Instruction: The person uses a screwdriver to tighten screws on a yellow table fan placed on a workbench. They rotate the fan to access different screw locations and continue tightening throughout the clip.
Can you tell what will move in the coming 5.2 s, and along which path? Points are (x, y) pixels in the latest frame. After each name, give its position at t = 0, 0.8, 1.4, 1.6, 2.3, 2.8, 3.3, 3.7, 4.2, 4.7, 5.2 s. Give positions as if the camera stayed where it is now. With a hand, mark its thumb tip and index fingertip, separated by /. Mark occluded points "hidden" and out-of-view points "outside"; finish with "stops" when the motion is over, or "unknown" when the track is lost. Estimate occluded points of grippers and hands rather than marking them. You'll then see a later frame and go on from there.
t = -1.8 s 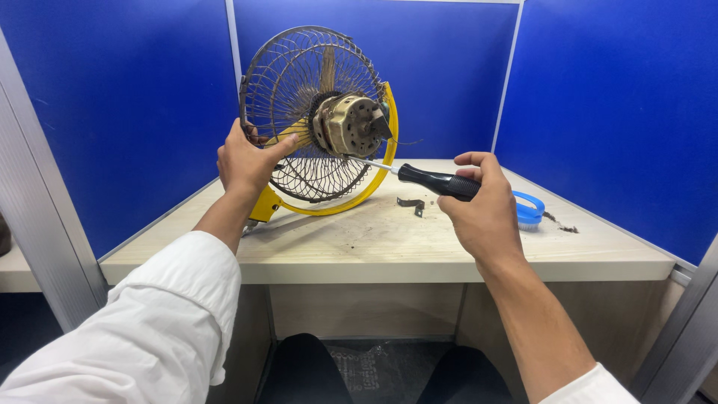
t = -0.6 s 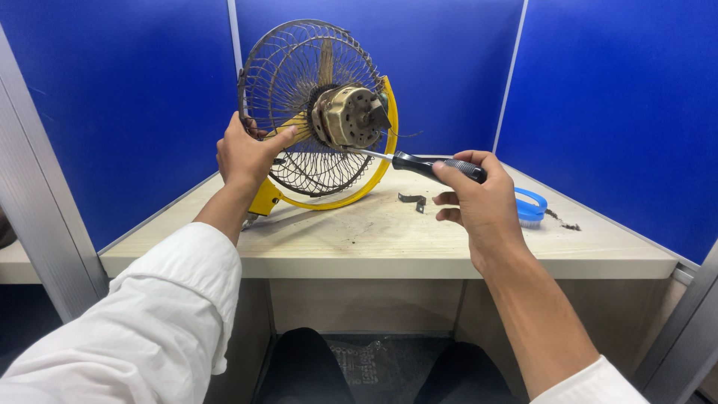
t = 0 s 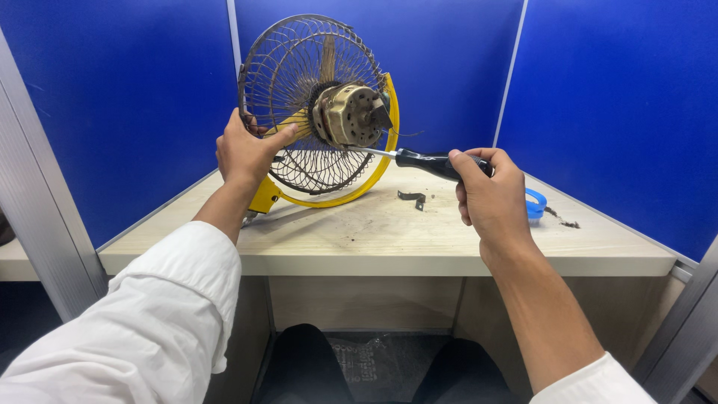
black-handled screwdriver: (426, 163) (424, 160) (424, 153) (424, 158) (430, 164) (444, 179) (425, 219) (434, 175) (427, 164) (422, 163) (419, 164)
right hand: (454, 152)/(458, 160) (459, 142)/(462, 161) (437, 160)/(460, 136) (447, 145)/(457, 152) (449, 156)/(454, 154) (466, 172)/(469, 170) (445, 213)/(448, 212) (466, 168)/(469, 168) (453, 160)/(452, 158) (444, 156)/(446, 156) (435, 163)/(444, 158)

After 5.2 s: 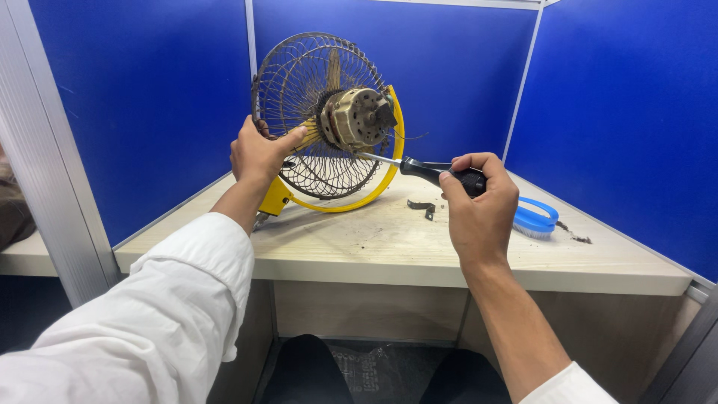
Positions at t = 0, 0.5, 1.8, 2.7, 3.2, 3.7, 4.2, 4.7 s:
black-handled screwdriver: (427, 173) (426, 169) (421, 149) (421, 157) (419, 155) (421, 157) (432, 165) (426, 166)
right hand: (443, 173)/(452, 169) (443, 165)/(452, 162) (449, 132)/(457, 118) (441, 149)/(451, 145) (421, 161)/(443, 139) (440, 135)/(448, 153) (462, 147)/(457, 166) (454, 150)/(447, 167)

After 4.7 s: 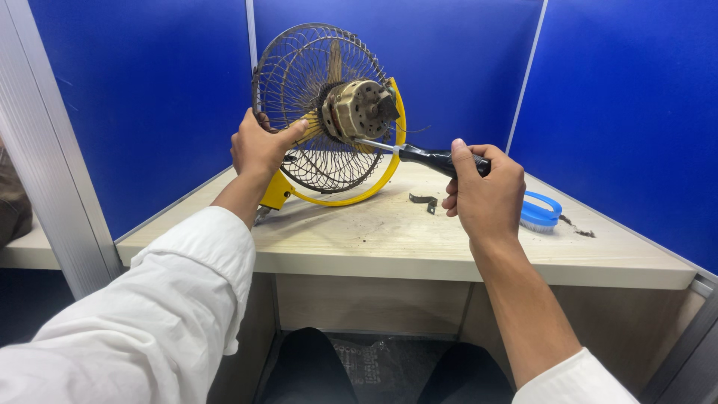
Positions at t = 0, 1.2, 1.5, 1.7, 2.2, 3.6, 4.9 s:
black-handled screwdriver: (427, 158) (410, 193) (368, 192) (362, 189) (359, 189) (346, 193) (345, 195)
right hand: (456, 142)/(449, 159) (426, 148)/(428, 161) (365, 147)/(362, 155) (358, 141)/(358, 148) stops

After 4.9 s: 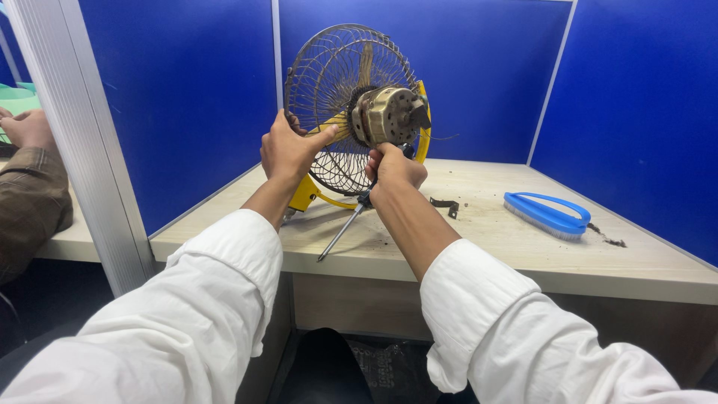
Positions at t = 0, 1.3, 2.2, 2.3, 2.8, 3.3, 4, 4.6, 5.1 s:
yellow table fan with wire cage: (358, 122) (359, 121) (363, 121) (364, 120) (361, 119) (361, 120) (364, 119) (367, 124) (375, 163)
black-handled screwdriver: (366, 198) (366, 200) (360, 198) (361, 198) (367, 198) (365, 198) (364, 201) (381, 197) (398, 194)
left hand: (337, 130)/(302, 130) (338, 131)/(301, 129) (344, 131)/(307, 128) (344, 131)/(307, 128) (338, 130)/(303, 128) (340, 131)/(306, 128) (341, 132)/(307, 126) (344, 130)/(311, 129) (342, 143)/(319, 160)
right hand: (379, 143)/(381, 150) (378, 145)/(382, 152) (384, 147)/(386, 156) (384, 146)/(386, 156) (381, 145)/(385, 151) (382, 148)/(386, 154) (382, 148)/(384, 156) (390, 145)/(392, 148) (393, 142)/(395, 145)

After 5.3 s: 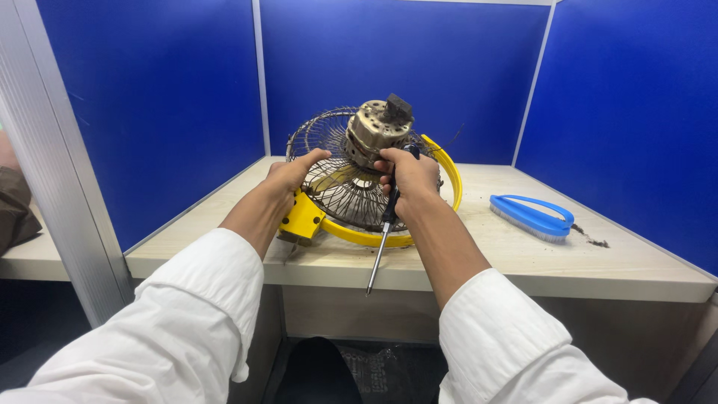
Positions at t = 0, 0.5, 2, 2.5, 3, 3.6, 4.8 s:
yellow table fan with wire cage: (367, 177) (365, 179) (355, 151) (358, 157) (359, 160) (358, 159) (350, 149)
black-handled screwdriver: (392, 205) (397, 199) (394, 91) (380, 82) (372, 46) (363, 70) (351, 42)
left hand: (330, 155)/(308, 175) (327, 157)/(301, 179) (353, 129)/(348, 108) (362, 146)/(358, 132) (358, 146)/(358, 135) (358, 140)/(354, 133) (346, 131)/(343, 125)
right hand: (384, 152)/(388, 155) (389, 146)/(392, 150) (410, 26)/(395, 47) (389, 18)/(377, 23) outside (375, 13)/(362, 12) (339, 36)/outside

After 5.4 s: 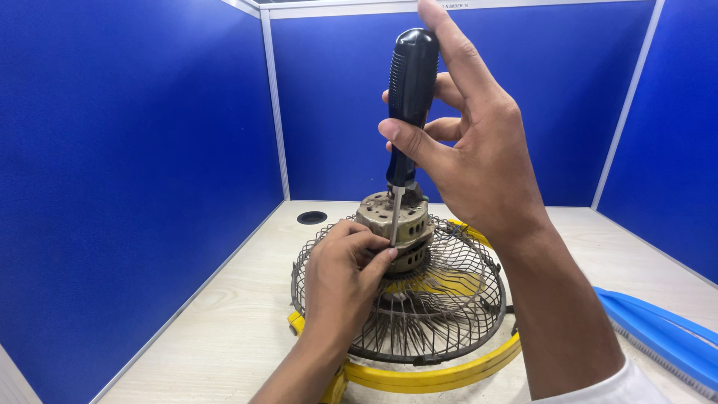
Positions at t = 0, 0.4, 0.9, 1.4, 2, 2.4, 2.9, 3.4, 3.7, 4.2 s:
black-handled screwdriver: (405, 137) (412, 127) (414, 122) (414, 125) (412, 125) (403, 128) (400, 126) (401, 127) (417, 138) (430, 161)
right hand: (376, 127)/(430, 0) (385, 110)/outside (390, 99)/outside (394, 103)/(438, 9) (392, 96)/(433, 9) (381, 99)/(416, 13) (386, 94)/(410, 35) (387, 68)/(405, 21) (419, 82)/(430, 16) (406, 101)/(429, 53)

